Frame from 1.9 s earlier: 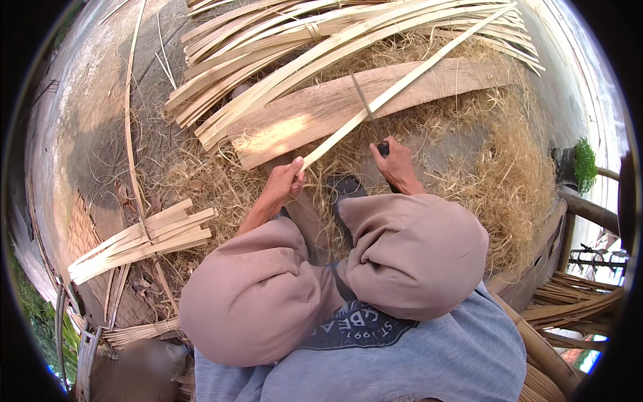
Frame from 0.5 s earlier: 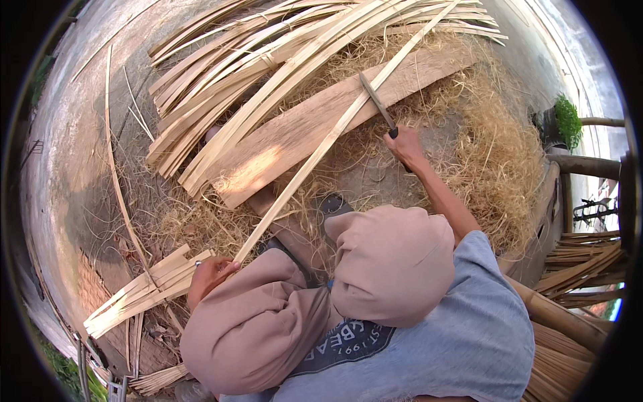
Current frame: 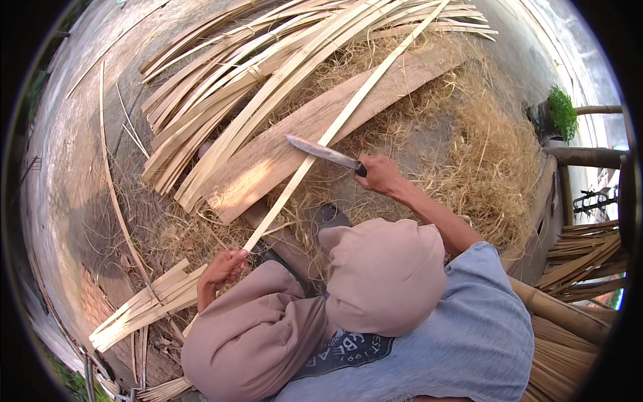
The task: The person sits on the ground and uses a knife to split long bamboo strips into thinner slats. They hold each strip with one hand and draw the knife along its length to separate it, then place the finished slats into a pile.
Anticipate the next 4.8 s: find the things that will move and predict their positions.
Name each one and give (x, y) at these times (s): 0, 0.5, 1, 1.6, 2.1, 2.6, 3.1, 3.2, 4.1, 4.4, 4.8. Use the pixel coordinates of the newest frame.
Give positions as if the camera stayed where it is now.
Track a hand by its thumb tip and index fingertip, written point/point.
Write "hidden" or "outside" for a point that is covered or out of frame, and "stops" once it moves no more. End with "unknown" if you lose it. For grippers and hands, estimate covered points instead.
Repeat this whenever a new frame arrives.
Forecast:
knife with black handle: (334, 156) (303, 186) (334, 153) (298, 204) (360, 124) (382, 101) (327, 148) (289, 207) (392, 93) (387, 106) (379, 112)
long thin bamboo strip: (325, 140) (317, 148) (312, 157) (317, 157) (321, 155) (322, 151) (312, 156) (307, 156) (312, 158) (311, 160) (316, 153)
left hand: (242, 254)/(238, 269) (269, 221)/(267, 235) (234, 265)/(232, 281) (275, 216)/(269, 204) (275, 219)/(269, 209) (264, 225)/(265, 220) (258, 234)/(249, 244) (261, 226)/(252, 237) (266, 220)/(256, 231) (244, 251)/(235, 262) (242, 266)/(239, 274)
right hand: (364, 166)/(373, 161) (336, 191)/(343, 180) (367, 156)/(376, 152) (329, 214)/(337, 203) (376, 151)/(385, 150) (387, 131)/(397, 132) (348, 174)/(357, 167) (329, 206)/(336, 194) (387, 118)/(398, 122) (390, 136)/(400, 136) (375, 147)/(385, 141)

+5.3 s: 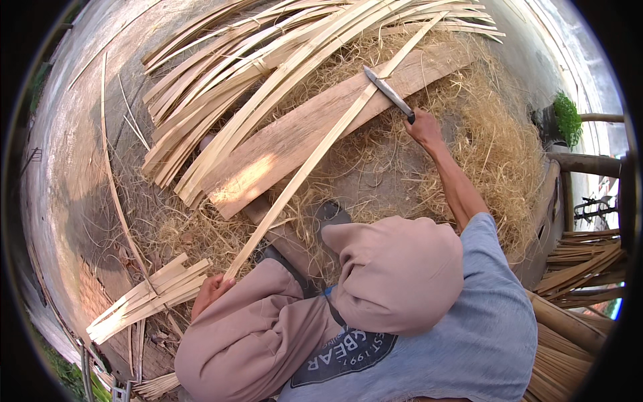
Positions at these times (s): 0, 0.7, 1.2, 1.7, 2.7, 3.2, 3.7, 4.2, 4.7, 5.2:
knife with black handle: (395, 97) (321, 184) (339, 146) (373, 116) (390, 96) (391, 103) (383, 101) (386, 104) (357, 110) (295, 184)
long thin bamboo strip: (316, 154) (315, 157) (313, 155) (291, 176) (259, 205) (259, 205) (293, 157) (262, 198) (299, 171) (301, 159)
left hand: (231, 279)/(230, 289) (238, 268)/(236, 280) (235, 276)/(233, 286) (217, 279)/(216, 290) (213, 275)/(217, 269) (212, 334)/(217, 330) (211, 262)/(211, 257) (206, 262)/(208, 262) (260, 228)/(256, 237) (260, 217)/(261, 230)
right hand: (394, 131)/(403, 129) (353, 185)/(363, 178) (369, 160)/(377, 152) (388, 134)/(398, 135) (391, 119)/(401, 122) (391, 120)/(402, 125) (383, 122)/(393, 129) (379, 121)/(391, 130) (367, 117)/(386, 135) (322, 181)/(341, 186)

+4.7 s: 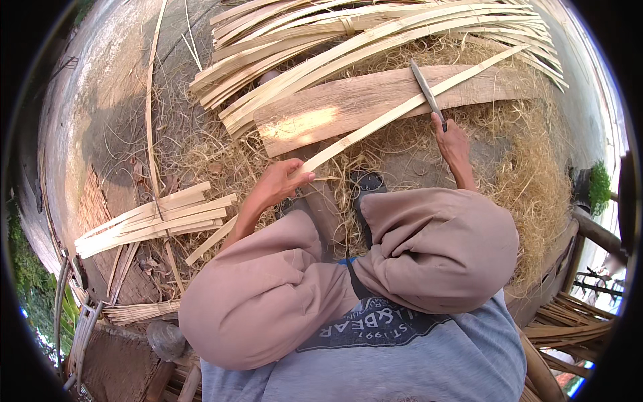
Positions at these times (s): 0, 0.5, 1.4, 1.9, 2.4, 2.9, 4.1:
knife with black handle: (432, 102) (352, 146) (395, 123) (370, 149) (396, 130) (453, 112) (396, 124)
long thin bamboo strip: (357, 136) (363, 126) (373, 124) (375, 125) (371, 126) (375, 122) (350, 136)
left hand: (304, 175)/(296, 183) (309, 164)/(303, 177) (319, 170)/(312, 160) (317, 166)/(311, 156) (322, 163)/(316, 155) (326, 161)/(318, 150) (278, 188)/(277, 181)
right hand: (440, 112)/(449, 135) (381, 152)/(393, 165) (395, 149)/(408, 161) (396, 153)/(409, 166) (400, 155)/(416, 162) (439, 129)/(444, 151) (422, 138)/(435, 150)

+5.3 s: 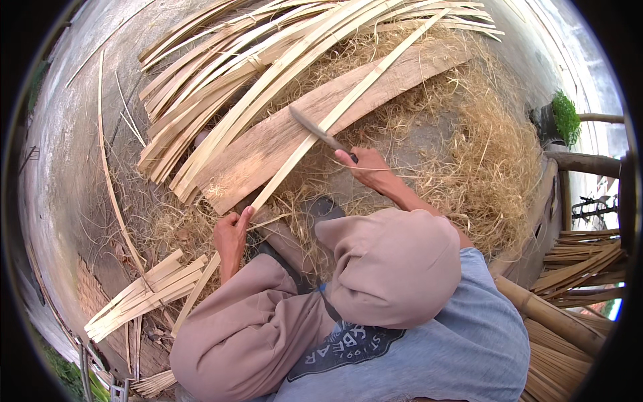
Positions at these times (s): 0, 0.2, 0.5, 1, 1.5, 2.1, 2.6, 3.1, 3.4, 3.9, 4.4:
knife with black handle: (328, 138) (381, 103) (390, 96) (353, 153) (343, 168) (305, 175) (326, 151) (326, 147) (330, 145) (326, 147) (338, 135)
long thin bamboo strip: (306, 145) (309, 147) (300, 151) (291, 158) (285, 163) (282, 163) (274, 173) stops
left hand: (249, 211)/(240, 234) (238, 230)/(231, 252) (210, 257)/(205, 276) (240, 230)/(233, 222) (240, 231)/(231, 221) (240, 228)/(232, 219) (269, 202)/(251, 183) (267, 176)/(266, 173) (236, 185)/(231, 181) (295, 168)/(290, 168) (166, 223)/(169, 218)
right hand: (342, 152)/(361, 165) (374, 124)/(386, 141) (395, 110)/(405, 131) (366, 163)/(362, 179) (354, 183)/(359, 199) (322, 188)/(329, 193) (331, 165)/(336, 181) (333, 160)/(339, 176) (334, 160)/(339, 176) (333, 160)/(336, 177) (342, 153)/(346, 147)

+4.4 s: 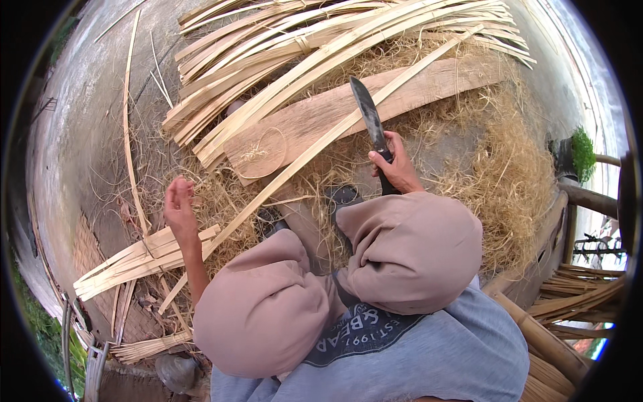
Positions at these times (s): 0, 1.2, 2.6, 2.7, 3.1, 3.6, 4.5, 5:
knife with black handle: (374, 128) (407, 115) (408, 104) (426, 99) (397, 114) (395, 116) (437, 103) (446, 109)
long thin bamboo strip: (318, 147) (342, 142) (308, 162) (303, 161) (307, 161) (303, 166) (303, 169) (299, 162)
left hand: (186, 184)/(189, 181) (241, 227)/(237, 248) (198, 277)/(195, 282) (199, 264)/(193, 265) (246, 209)/(240, 230) (229, 225)/(223, 244) (227, 230)/(222, 249) (233, 224)/(233, 236)
right hand: (375, 145)/(378, 141) (405, 142)/(415, 143) (413, 131)/(424, 130) (420, 124)/(430, 128) (397, 147)/(407, 146) (414, 134)/(425, 134) (435, 126)/(443, 129) (439, 122)/(445, 136)

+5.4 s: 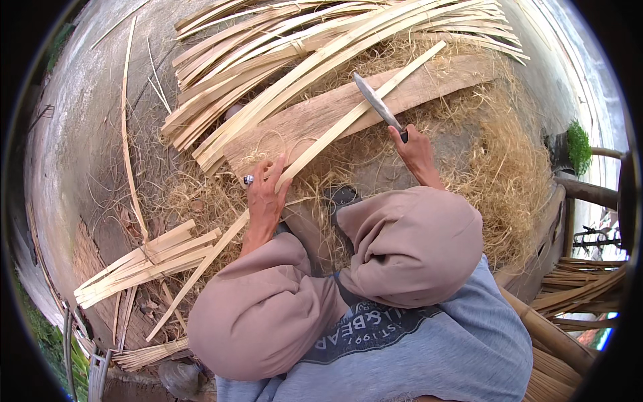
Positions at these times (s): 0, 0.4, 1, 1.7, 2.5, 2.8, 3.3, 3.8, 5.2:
knife with black handle: (384, 111) (377, 118) (449, 104) (460, 95) (422, 92) (381, 102) (390, 98) (371, 117) (368, 131)
long thin bamboo strip: (295, 167) (291, 173) (301, 160) (299, 166) (307, 154) (298, 160) (289, 178) (302, 170) (294, 183)
left hand: (285, 184)/(278, 162) (262, 212)/(252, 197) (272, 190)/(267, 185) (277, 190)/(272, 197) (283, 186)/(270, 199) (244, 223)/(235, 238) (217, 275)/(211, 273) (300, 184)/(294, 170) (267, 217)/(261, 207)
right hand: (394, 128)/(407, 139) (377, 134)/(386, 151) (436, 109)/(440, 132) (456, 98)/(457, 121) (420, 99)/(427, 119) (383, 124)/(397, 138) (392, 116)/(406, 128) (375, 135)/(385, 151) (383, 146)/(395, 153)

